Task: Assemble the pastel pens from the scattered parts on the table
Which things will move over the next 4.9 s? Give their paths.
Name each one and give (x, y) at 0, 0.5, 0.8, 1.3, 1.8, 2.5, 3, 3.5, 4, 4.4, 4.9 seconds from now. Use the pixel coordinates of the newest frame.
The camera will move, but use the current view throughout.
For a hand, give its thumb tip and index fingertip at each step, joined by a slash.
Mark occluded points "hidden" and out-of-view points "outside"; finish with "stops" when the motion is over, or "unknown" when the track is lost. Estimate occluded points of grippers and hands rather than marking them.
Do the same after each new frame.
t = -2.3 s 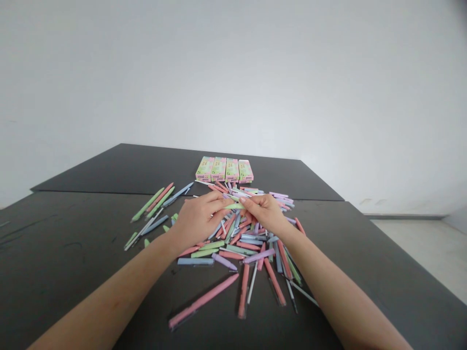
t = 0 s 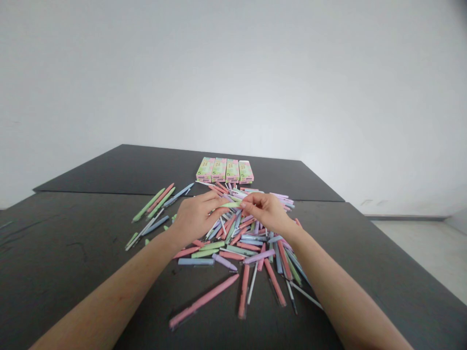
green pen: (231, 205) (229, 206) (228, 206) (228, 207) (227, 204) (182, 194) (179, 199) hidden hidden hidden (171, 205)
left hand: (226, 209)/(229, 204) (225, 208)/(229, 205) (226, 209)/(228, 204) (225, 211)/(226, 205) (225, 209)/(226, 203) (177, 199)/(179, 199) (171, 205)/(179, 200) (181, 199)/(189, 199) (189, 196)/(195, 193) (206, 208)/(211, 209) (213, 220)/(195, 228)
right hand: (241, 204)/(243, 213) (240, 210)/(238, 205) (238, 206)/(239, 210) (238, 206)/(240, 212) (237, 203)/(238, 208) (228, 217)/(227, 219) (230, 215)/(226, 219) (213, 232)/(204, 235) (194, 238)/(198, 240) (211, 220)/(213, 226) (239, 234)/(232, 236)

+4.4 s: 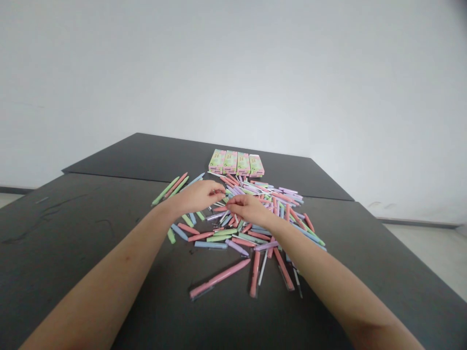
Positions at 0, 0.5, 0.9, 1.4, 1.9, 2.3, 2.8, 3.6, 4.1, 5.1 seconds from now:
assembled pink pen: (220, 278) (220, 278) (220, 278) (220, 278) (220, 278) (227, 224) (244, 200) (187, 183) (187, 185) (186, 192)
left hand: (224, 195)/(227, 197) (230, 207)/(212, 214) (221, 212)/(209, 216) (213, 215)/(211, 220) (215, 218)/(212, 221) (226, 194)/(219, 204) (228, 204)/(231, 207) (187, 191)/(182, 194) unknown
right hand: (227, 207)/(228, 213) (253, 222)/(247, 223) (259, 221)/(252, 223) (255, 222)/(255, 224) (238, 283)/(235, 270) (245, 231)/(243, 233) (258, 197)/(255, 198) (257, 188)/(256, 188) (264, 195)/(259, 194) (264, 209)/(260, 209)

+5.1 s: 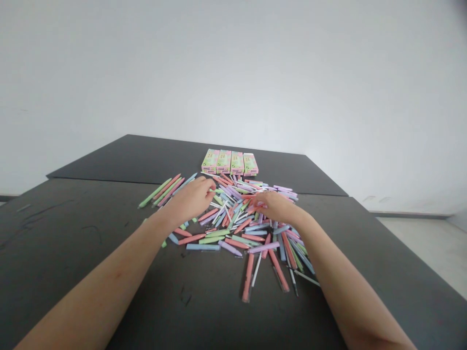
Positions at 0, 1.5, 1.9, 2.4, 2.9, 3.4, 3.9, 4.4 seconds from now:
pink pen barrel: (250, 197) (248, 181) (235, 191) (215, 189) (206, 183) (206, 185) (209, 188) (212, 191)
pink pen front section: hidden hidden hidden (210, 195) (201, 189) (201, 190) hidden hidden
left hand: (214, 192)/(215, 193) (234, 207)/(237, 205) (228, 184)/(230, 186) (212, 171)/(214, 180) (202, 167)/(205, 172) (202, 168)/(206, 172) (207, 170)/(210, 174) (212, 171)/(214, 177)
right hand: (257, 208)/(253, 208) (258, 181)/(254, 181) (244, 190)/(242, 198) (241, 213)/(242, 215) (244, 200)/(244, 207) (243, 202)/(244, 203) (241, 220)/(240, 221) (236, 225)/(238, 222)

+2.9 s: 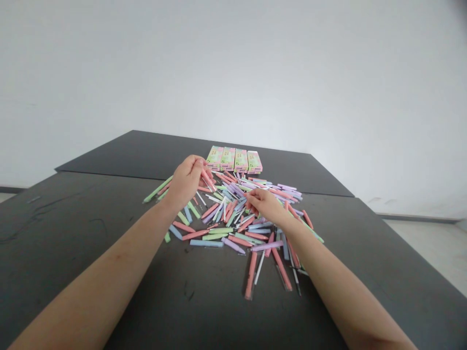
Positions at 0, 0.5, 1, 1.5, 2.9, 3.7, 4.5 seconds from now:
pink pen barrel: (209, 178) (208, 180) (211, 182) (214, 185) (238, 192) (237, 190) (238, 187)
pink pen front section: (204, 184) (203, 184) hidden hidden hidden hidden (227, 189)
left hand: (205, 161)/(208, 166) (205, 162)/(209, 166) (210, 164)/(213, 169) (214, 166)/(217, 172) (243, 185)/(241, 191) (244, 189)/(245, 190) (248, 192)/(240, 185)
right hand: (247, 197)/(248, 203) (246, 198)/(248, 199) (243, 217)/(242, 218) (239, 221)/(241, 218) (255, 181)/(251, 186) (255, 179)/(249, 180) (246, 187)/(242, 187)

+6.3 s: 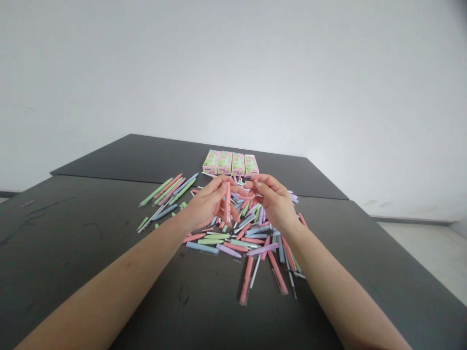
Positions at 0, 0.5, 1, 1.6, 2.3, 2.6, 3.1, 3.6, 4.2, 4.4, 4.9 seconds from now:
pink pen barrel: (239, 191) (241, 197) (240, 194) (238, 195) (238, 196) (237, 196) (233, 193) (230, 193) (229, 192) (230, 191) (233, 199)
white ink refill: hidden hidden hidden hidden hidden hidden hidden hidden hidden (243, 203) (254, 192)
left hand: (231, 185)/(236, 184) (244, 203)/(242, 201) (242, 200)/(245, 193) (242, 200)/(243, 200) (241, 199)/(238, 198) (240, 199)/(238, 198) (236, 191)/(234, 189) (231, 187)/(232, 186) (230, 186)/(231, 185) (230, 186)/(231, 185) (237, 196)/(239, 192)
right hand: (257, 183)/(254, 180) (254, 184)/(253, 183) (249, 188)/(250, 187) (243, 193)/(244, 190) (241, 196)/(239, 193) (241, 196)/(237, 194) (243, 208)/(236, 210) (239, 218)/(237, 223) (242, 214)/(238, 216) (244, 203)/(243, 205) (257, 187)/(256, 172)

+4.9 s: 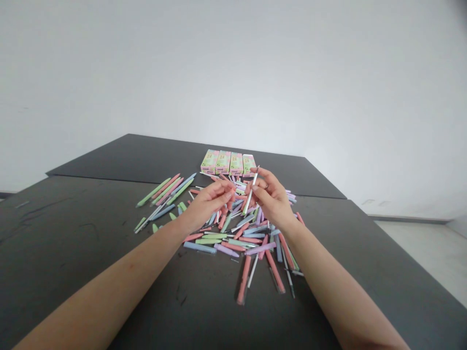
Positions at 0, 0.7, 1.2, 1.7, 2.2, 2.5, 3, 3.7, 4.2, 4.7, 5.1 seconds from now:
pink pen barrel: (230, 198) (231, 202) (230, 205) (230, 209) (229, 207) (227, 201) (226, 201) (228, 209) (230, 212) stops
white ink refill: (251, 192) (248, 185) (246, 187) (244, 189) (240, 186) (232, 178) (231, 177) (240, 187) (243, 193) stops
left hand: (234, 196)/(236, 192) (236, 200)/(241, 194) (237, 200)/(240, 203) (237, 200)/(237, 211) (235, 197)/(232, 207) (231, 189)/(230, 200) (230, 189)/(228, 199) (235, 198)/(231, 208) (237, 203)/(236, 212) (237, 203)/(234, 214) (237, 203)/(232, 216)
right hand: (254, 186)/(253, 172) (255, 181)/(255, 183) (250, 184)/(250, 187) (249, 185)/(249, 189) (244, 188)/(242, 192) (239, 218)/(232, 222) (233, 222)/(228, 224) (258, 184)/(255, 184) (267, 175)/(259, 176) (264, 178)/(257, 179) (264, 179)/(257, 180)

